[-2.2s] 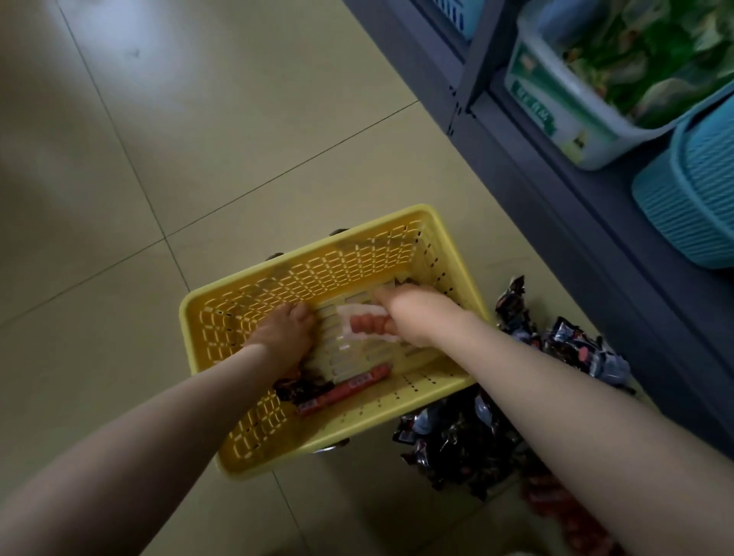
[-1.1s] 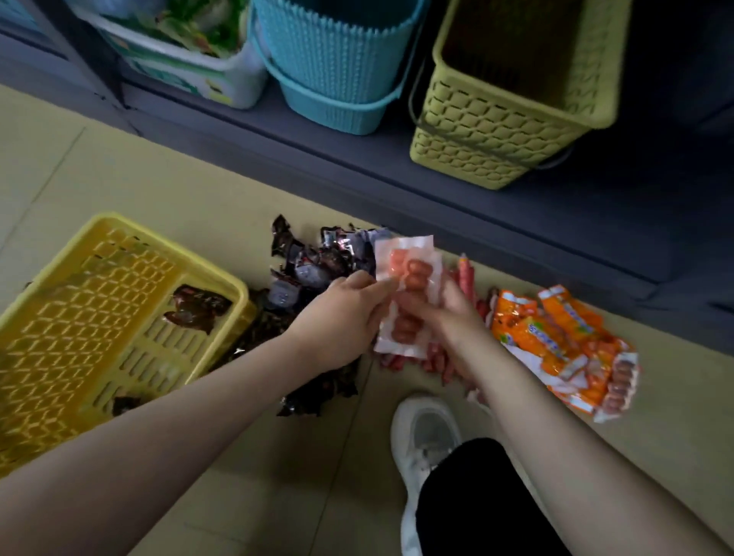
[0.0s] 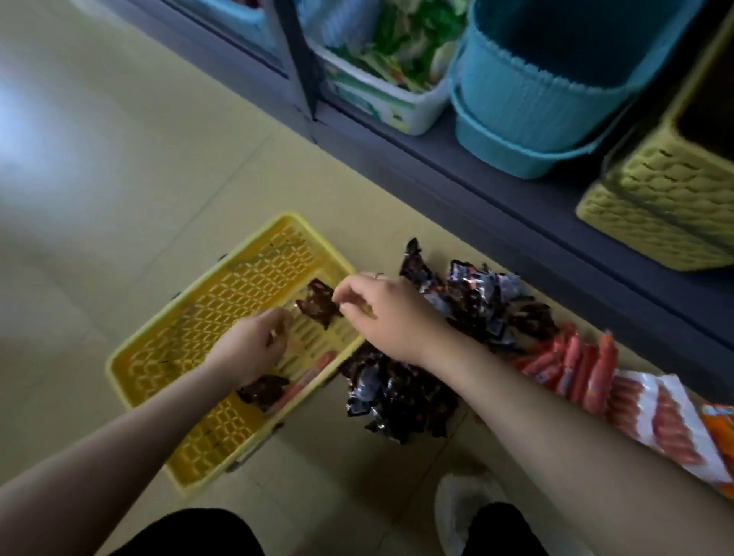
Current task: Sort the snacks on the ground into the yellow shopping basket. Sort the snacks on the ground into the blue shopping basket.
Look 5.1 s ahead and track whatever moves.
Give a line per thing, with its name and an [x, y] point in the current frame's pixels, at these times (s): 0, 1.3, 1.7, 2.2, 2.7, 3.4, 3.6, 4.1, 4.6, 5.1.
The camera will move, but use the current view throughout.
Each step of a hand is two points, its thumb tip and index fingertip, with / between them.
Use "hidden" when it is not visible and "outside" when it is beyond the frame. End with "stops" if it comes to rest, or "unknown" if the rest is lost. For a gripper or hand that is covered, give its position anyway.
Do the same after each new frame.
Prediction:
yellow shopping basket: [241, 344] [241, 344] [241, 344] [241, 344] [241, 344] [241, 344] [241, 344] [236, 309] [349, 177] outside
red sausage stick: [303, 382] [303, 382] [303, 382] [307, 376] [312, 371] [432, 306] [535, 353] hidden hidden hidden
dark snack packet: [264, 392] [268, 307] [442, 351] hidden hidden hidden hidden hidden hidden hidden
dark snack packet: [318, 302] [328, 272] [471, 319] hidden hidden hidden hidden hidden hidden hidden
left hand: [288, 330]/[292, 315] [301, 319]/[273, 282] [454, 364]/[438, 309] [378, 319]/[383, 308] [310, 367]/[308, 366] [411, 335]/[407, 307] [399, 351]/[371, 284] [349, 315]/[356, 283] [398, 400]/[512, 403] [657, 539]/outside
right hand: [343, 301]/[333, 298] [304, 282]/[320, 258] [457, 329]/[473, 304] [413, 280]/[409, 272] [318, 295]/[308, 295] [409, 297]/[401, 299] [514, 340]/[527, 352] [548, 353]/[560, 338] outside/[592, 182] outside

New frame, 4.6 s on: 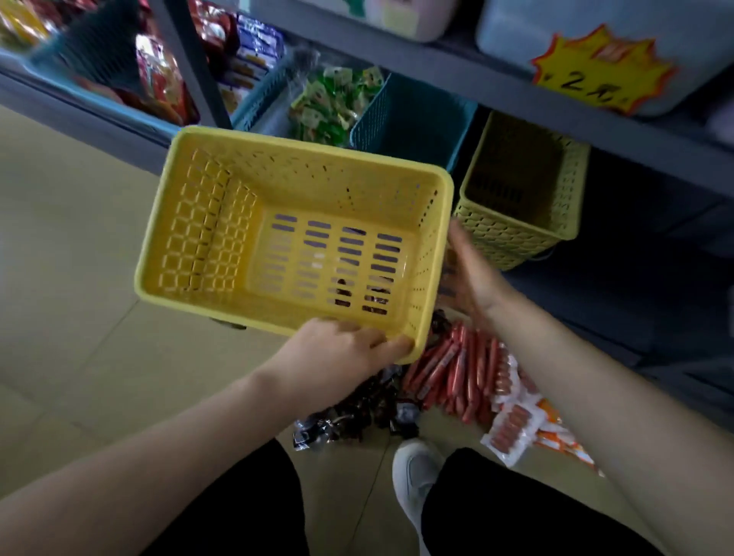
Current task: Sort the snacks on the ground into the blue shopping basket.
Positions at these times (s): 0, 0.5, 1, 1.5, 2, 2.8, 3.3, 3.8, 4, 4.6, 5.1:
yellow shopping basket: [300, 241] [508, 261] [681, 358] [695, 313] [684, 262] [666, 250] [666, 250] [666, 250] [666, 250] hidden hidden
blue shopping basket: [415, 124] [415, 124] [415, 124] [415, 124] [415, 124] [415, 124] [398, 172] [259, 281] [215, 304] [219, 290] [219, 290]
dark snack packet: hidden hidden hidden hidden hidden hidden hidden hidden hidden [336, 341] [284, 282]
left hand: [344, 359]/[398, 336] [482, 394]/[496, 409] [502, 339]/[597, 343] [492, 261]/[531, 220] [500, 225]/[507, 217] [441, 200]/[442, 158] [393, 237]/[392, 227] [203, 402]/[221, 387] [216, 383]/[215, 376] [312, 387]/[306, 351] [321, 371]/[297, 357]
right hand: [447, 208]/[412, 229] [617, 348]/[620, 349] outside [695, 380]/[683, 393] [632, 302]/[651, 273] [530, 233]/[525, 190] [522, 233]/[519, 206] [368, 311]/[359, 310] [358, 315]/[352, 319] [337, 360]/[326, 336] [270, 301]/[273, 276]

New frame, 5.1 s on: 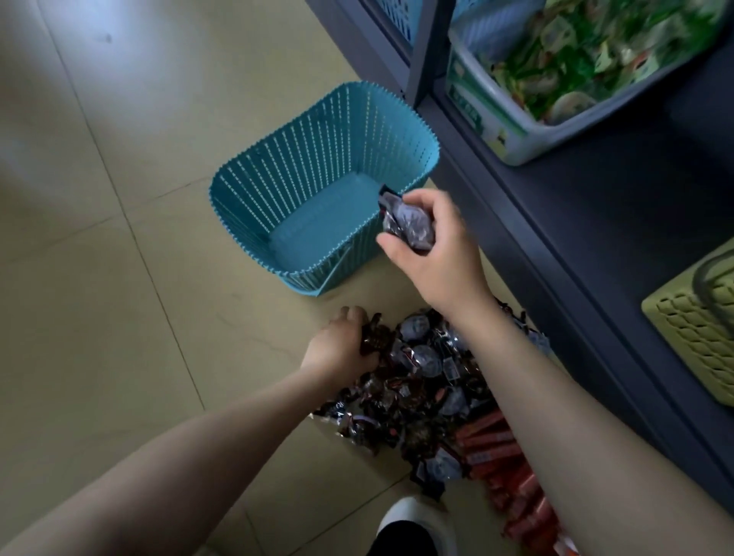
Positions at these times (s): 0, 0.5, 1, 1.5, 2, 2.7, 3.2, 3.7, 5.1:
blue shopping basket: [326, 187] [326, 187] [335, 204] [341, 216] stops
dark snack packet: [407, 221] [358, 204] [358, 204] [358, 204] [358, 204] hidden hidden hidden hidden
dark snack packet: [374, 335] [305, 223] [344, 238] [344, 238] [344, 238] [344, 238] [344, 238] hidden hidden
dark snack packet: [329, 389] [329, 389] [329, 389] [339, 390] [348, 369] [296, 258] [296, 258] hidden hidden
dark snack packet: hidden hidden hidden [407, 347] [435, 305] [381, 225] [381, 225] hidden hidden
dark snack packet: hidden hidden hidden hidden hidden [350, 387] [368, 386] [343, 288] [295, 265]
dark snack packet: hidden hidden hidden hidden hidden hidden [443, 357] [455, 276] [365, 237]
dark snack packet: hidden hidden hidden hidden [396, 344] [396, 344] [396, 344] [396, 344] [425, 281]
left hand: [378, 352]/[361, 317] [312, 230]/[289, 205] [303, 294]/[330, 263] [335, 400]/[346, 351] [362, 396]/[360, 338] [343, 352]/[354, 342] [362, 389]/[381, 346] [361, 319]/[349, 260] [377, 408]/[399, 367]
right hand: [379, 234]/[402, 204] [396, 246]/[396, 235] [413, 339]/[407, 306] [420, 387]/[401, 317] [425, 326]/[424, 286] [395, 217]/[397, 211] [433, 371]/[445, 317] [435, 276]/[441, 256] [417, 289]/[432, 267]

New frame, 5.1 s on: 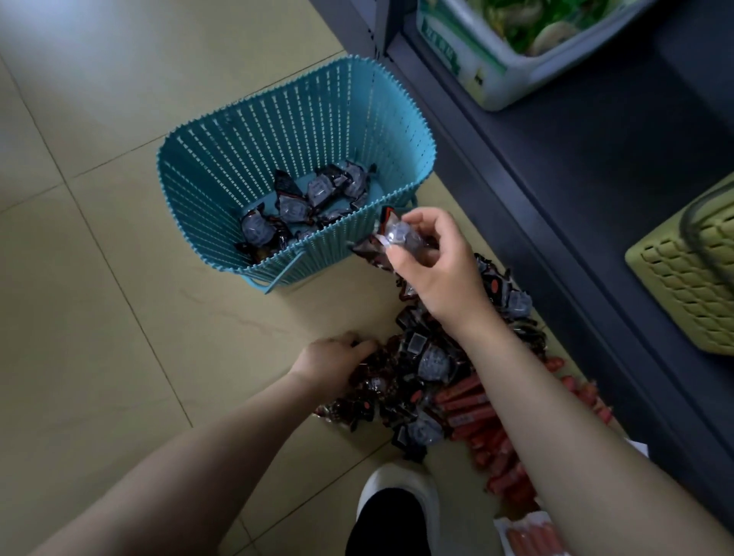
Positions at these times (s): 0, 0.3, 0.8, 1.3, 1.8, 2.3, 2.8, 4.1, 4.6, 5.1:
dark snack packet: [396, 238] [356, 182] [351, 183] [351, 183] hidden hidden hidden hidden hidden hidden
dark snack packet: [373, 369] [334, 271] [315, 208] [301, 202] stops
dark snack packet: [342, 410] [342, 410] [342, 410] [354, 412] [338, 310] [293, 204] hidden hidden hidden hidden
dark snack packet: hidden hidden [417, 325] [411, 321] [373, 156] [347, 199] [347, 199] [347, 199] hidden hidden
dark snack packet: hidden hidden hidden [349, 383] [349, 383] [349, 383] [358, 355] hidden hidden hidden
dark snack packet: hidden hidden [419, 282] [419, 282] [419, 282] [415, 282] [395, 305] hidden hidden hidden
dark snack packet: hidden hidden hidden hidden hidden hidden hidden [414, 341] [453, 252] [368, 163]
dark snack packet: hidden hidden hidden hidden [397, 362] [397, 362] [397, 362] [397, 362] [405, 354] [294, 194]
left hand: [355, 376]/[377, 334] [343, 293]/[327, 234] [318, 217]/[306, 188] [352, 427]/[355, 374] [332, 277]/[326, 287] [301, 223]/[301, 211] [361, 372]/[359, 319] [378, 326]/[386, 312] [407, 369]/[404, 321] [323, 209]/[283, 137]
right hand: [385, 245]/[401, 220] [342, 174]/[362, 155] [400, 340]/[406, 302] [416, 329]/[410, 318] [396, 157]/[403, 148] [428, 277]/[426, 261] [388, 325]/[392, 299] [428, 355]/[401, 309] [438, 269]/[448, 239] [360, 179]/[383, 157]

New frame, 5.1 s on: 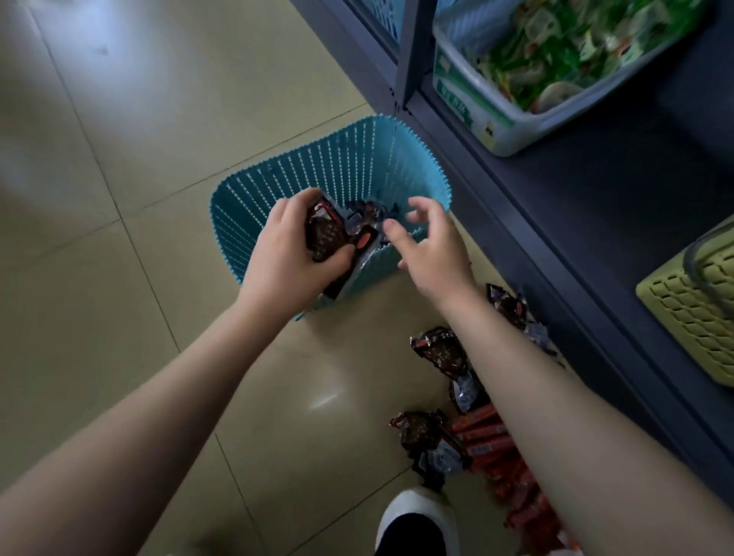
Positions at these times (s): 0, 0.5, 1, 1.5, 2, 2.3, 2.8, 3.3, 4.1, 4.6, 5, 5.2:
dark snack packet: [440, 349] [437, 343] [462, 325] [391, 217] hidden hidden hidden hidden hidden hidden hidden hidden
dark snack packet: [416, 430] [416, 430] [430, 430] [360, 277] hidden hidden hidden hidden hidden hidden hidden hidden
dark snack packet: [444, 459] [444, 459] [444, 459] [444, 459] [444, 459] [446, 414] [432, 381] [325, 238] [316, 246] [316, 246] hidden hidden
dark snack packet: hidden hidden hidden hidden [493, 313] [495, 319] [456, 326] [413, 227] [388, 203] stops
dark snack packet: hidden hidden hidden hidden hidden hidden [458, 390] [458, 390] [461, 388] [428, 363] [328, 229] [324, 237]
dark snack packet: hidden hidden hidden hidden hidden hidden hidden hidden [487, 341] [501, 297] [417, 265] [361, 243]
left hand: [352, 246]/[320, 186] [397, 339]/[402, 328] [425, 433]/[439, 394] [391, 285]/[364, 244] [413, 284]/[410, 261] [449, 410]/[441, 357] [438, 393]/[425, 358] [333, 232]/[325, 233] [468, 400]/[459, 355] [436, 380]/[419, 347] [349, 233]/[321, 213] [346, 236]/[327, 226]
right hand: [385, 220]/[405, 200] [435, 390]/[429, 339] [451, 321]/[464, 311] [382, 226]/[392, 202] [489, 326]/[493, 299] [492, 336]/[516, 305] [451, 338]/[469, 313] [397, 233]/[428, 202] [469, 357]/[478, 318] [466, 300]/[480, 296] [405, 218]/[420, 198] [435, 322]/[443, 301]

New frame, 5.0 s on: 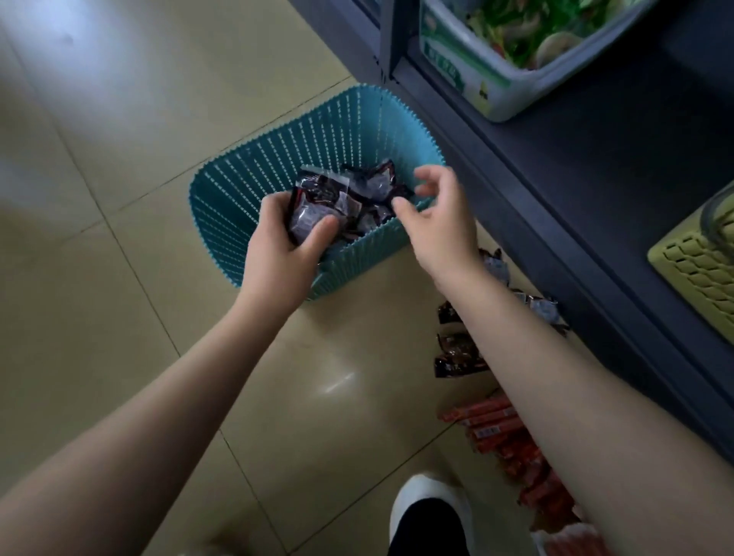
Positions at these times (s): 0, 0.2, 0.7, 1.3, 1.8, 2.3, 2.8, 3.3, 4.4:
dark snack packet: [314, 213] [313, 222] [301, 239] [301, 239] [301, 239] hidden hidden hidden hidden
dark snack packet: [412, 245] [349, 226] [349, 226] hidden hidden hidden hidden hidden hidden
dark snack packet: [459, 353] [459, 353] [420, 311] [355, 189] [349, 197] hidden hidden hidden hidden
dark snack packet: hidden hidden hidden [454, 306] [442, 286] [342, 142] [322, 191] stops
dark snack packet: [448, 255] [448, 255] [448, 255] [448, 255] [448, 255] [448, 255] [448, 255] [457, 244] [354, 204]
dark snack packet: hidden [537, 311] [537, 311] [537, 311] [537, 311] [537, 311] [537, 311] [509, 316] [396, 179]
left hand: [338, 215]/[307, 197] [336, 220]/[316, 210] [436, 335]/[418, 279] [353, 198]/[342, 192] [459, 313]/[439, 267] [362, 149]/[338, 96] [424, 239]/[438, 225] [451, 271]/[472, 242] [369, 210]/[357, 187]
right hand: [397, 195]/[412, 172] [437, 304]/[444, 281] [421, 300]/[420, 291] [451, 314]/[443, 279] [426, 289]/[436, 272] [364, 79]/[361, 92] [513, 272]/[506, 268] [501, 336]/[512, 299] [481, 266]/[485, 245]

